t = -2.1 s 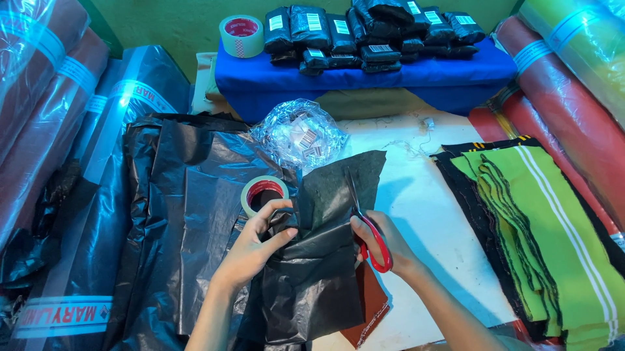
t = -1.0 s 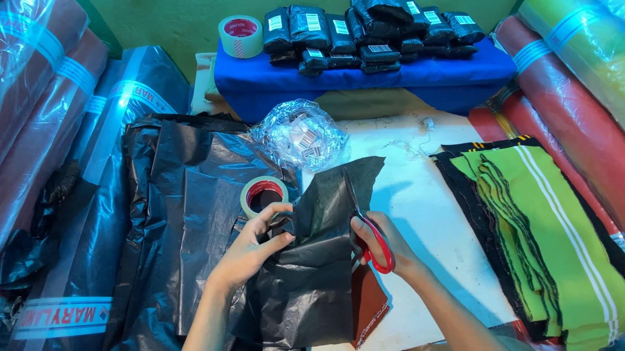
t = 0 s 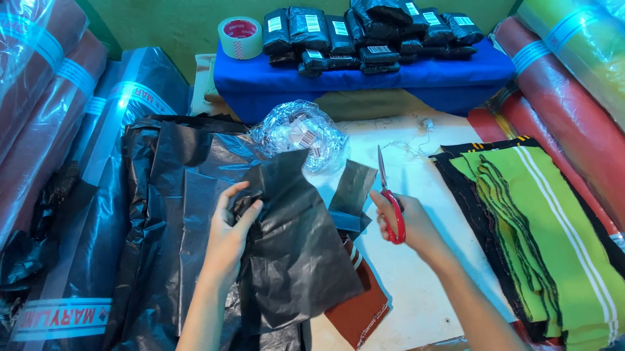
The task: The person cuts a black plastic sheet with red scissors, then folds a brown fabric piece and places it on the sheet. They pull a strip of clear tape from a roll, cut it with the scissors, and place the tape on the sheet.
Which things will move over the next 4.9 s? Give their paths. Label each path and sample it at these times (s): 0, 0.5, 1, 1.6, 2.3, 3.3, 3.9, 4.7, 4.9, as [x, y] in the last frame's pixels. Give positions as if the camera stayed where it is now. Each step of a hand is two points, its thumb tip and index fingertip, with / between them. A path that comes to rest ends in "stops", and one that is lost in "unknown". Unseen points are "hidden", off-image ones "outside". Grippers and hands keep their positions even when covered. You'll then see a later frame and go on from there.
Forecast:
red-handled scissors: [390, 200] [392, 204] [400, 217] stops
black plastic sheet: [293, 244] [287, 243] [283, 212] [283, 212] [283, 212] [283, 212] [282, 235] [306, 244] [334, 252]
small black plastic strip: [352, 198] [352, 198] [339, 199] [285, 252] outside outside hidden hidden hidden
brown striped fabric piece: [361, 300] [361, 300] [361, 300] [361, 300] [361, 300] [361, 300] [354, 291] [393, 221] [387, 223]
left hand: [263, 204]/[253, 184] [273, 211]/[243, 179] [313, 223]/[287, 183] [309, 251]/[311, 220] [130, 214]/[94, 195] [148, 239]/[82, 228] [293, 235]/[285, 222] [359, 284]/[341, 242] [384, 296]/[380, 260]
right hand: [374, 193]/[380, 216] [386, 215]/[400, 205] [363, 210]/[360, 206] [334, 249]/[334, 226] [149, 191]/[143, 167] [11, 218]/[65, 234] [353, 253]/[362, 238] [411, 201]/[405, 194] [406, 198]/[396, 195]

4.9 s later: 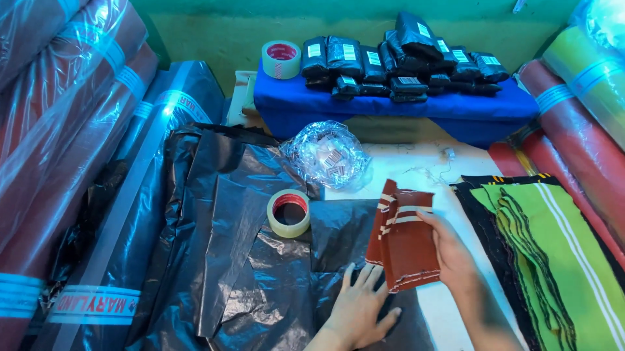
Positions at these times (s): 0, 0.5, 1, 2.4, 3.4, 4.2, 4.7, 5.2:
black plastic sheet: [352, 263] [366, 300] stops
brown striped fabric piece: [405, 239] [378, 247] [351, 243] [353, 254] [356, 250] [364, 249] [356, 259] [363, 256]
left hand: [396, 311]/[394, 276] [325, 239]/[355, 231] [333, 232]/[346, 239] [342, 246]/[351, 248] [334, 244]/[340, 230] [341, 250]/[347, 233] [309, 234]/[325, 245] [348, 254]/[351, 225]
right hand: [423, 216]/[412, 213] [390, 221]/[384, 220] [341, 268]/[357, 229] [359, 243]/[365, 237] [376, 236]/[386, 212] [381, 247]/[374, 230] [384, 249]/[371, 252] [364, 267]/[376, 253]

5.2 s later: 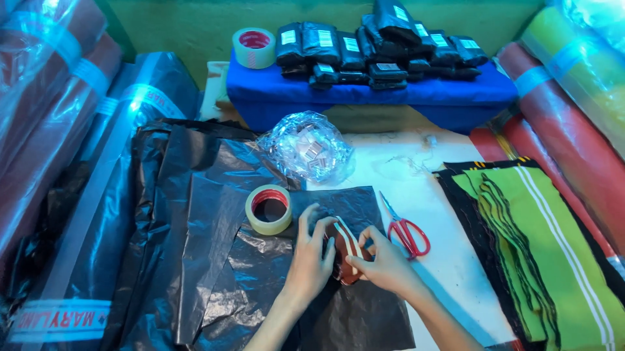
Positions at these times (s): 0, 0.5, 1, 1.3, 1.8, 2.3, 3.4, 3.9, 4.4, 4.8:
black plastic sheet: [352, 294] [366, 289] [371, 288] [371, 287] [351, 306] stops
brown striped fabric piece: [347, 251] [350, 243] [355, 243] [355, 244] [370, 248] [346, 258] [355, 274] stops
clear tape roll with red core: [269, 209] [269, 209] [269, 209] [269, 209] [269, 209] [271, 205] [339, 249] [337, 246] [317, 231] [332, 234]
left hand: [332, 249]/[334, 219] [346, 279]/[356, 246] [351, 283]/[357, 248] [356, 283]/[359, 248] [362, 263]/[366, 232] [280, 229]/[278, 218] [356, 281]/[334, 217] [351, 272]/[322, 210] [323, 244]/[307, 221] [338, 254]/[315, 216]
right hand: [349, 261]/[361, 247] [383, 246]/[386, 239] [381, 250]/[390, 249] [385, 244]/[395, 257] [387, 235]/[398, 218] [360, 229]/[367, 220] [352, 252]/[335, 237] [345, 256]/[331, 238] [340, 260]/[331, 247] [348, 253]/[349, 250]

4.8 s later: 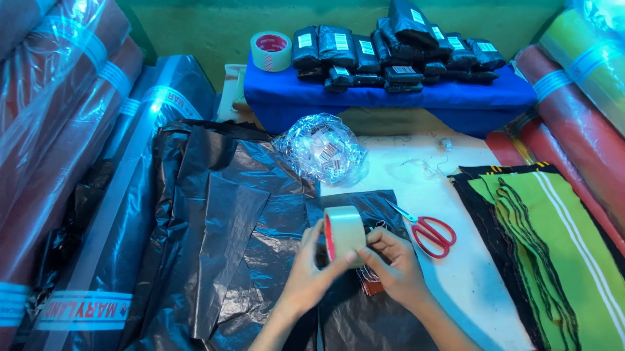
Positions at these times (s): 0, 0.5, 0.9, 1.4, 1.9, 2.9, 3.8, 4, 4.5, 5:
clear tape roll with red core: [345, 236] [338, 236] [334, 236] [344, 251] [346, 260] [339, 245] [348, 242] stops
left hand: [352, 256]/[328, 217] [363, 262]/[318, 206] [363, 260]/[319, 207] [333, 254]/[344, 236] [321, 244]/[341, 238] [314, 232]/[335, 226] [359, 276]/[330, 207] [355, 273]/[330, 209] [355, 276]/[328, 205] [356, 278]/[331, 207]
right hand: [361, 255]/[362, 253] [362, 253]/[356, 219] [362, 252]/[362, 233] [364, 261]/[359, 234] [358, 256]/[359, 239] [363, 253]/[371, 226] [358, 249]/[348, 231] [353, 249]/[343, 228] [356, 257]/[341, 235] [357, 267]/[341, 239]

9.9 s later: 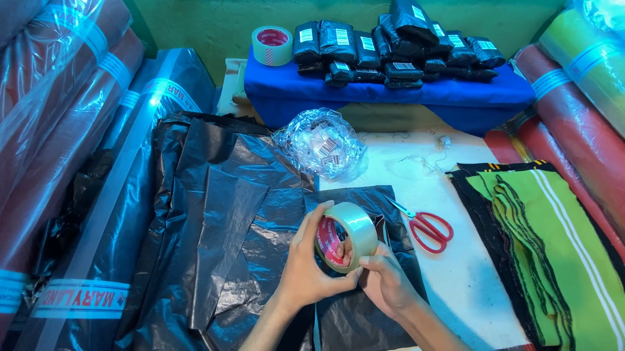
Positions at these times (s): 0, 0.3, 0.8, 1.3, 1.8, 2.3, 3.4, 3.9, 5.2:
clear tape roll with red core: [345, 237] [346, 237] [346, 236] [333, 230] [328, 231] [325, 232] [330, 235] [337, 230] [336, 231]
left hand: [356, 273]/[331, 201] [357, 274]/[333, 203] [359, 272]/[332, 200] [347, 257]/[314, 192] [348, 253]/[309, 199] [345, 255]/[307, 199] [349, 258]/[313, 208] [352, 261]/[320, 196] [350, 257]/[319, 194]
right hand: [361, 258]/[345, 240] [360, 262]/[344, 237] [362, 258]/[347, 243] [357, 248]/[371, 216] [354, 246]/[354, 234] [352, 249]/[354, 239] [358, 246]/[358, 241] [361, 248]/[344, 232] [363, 242]/[345, 224]

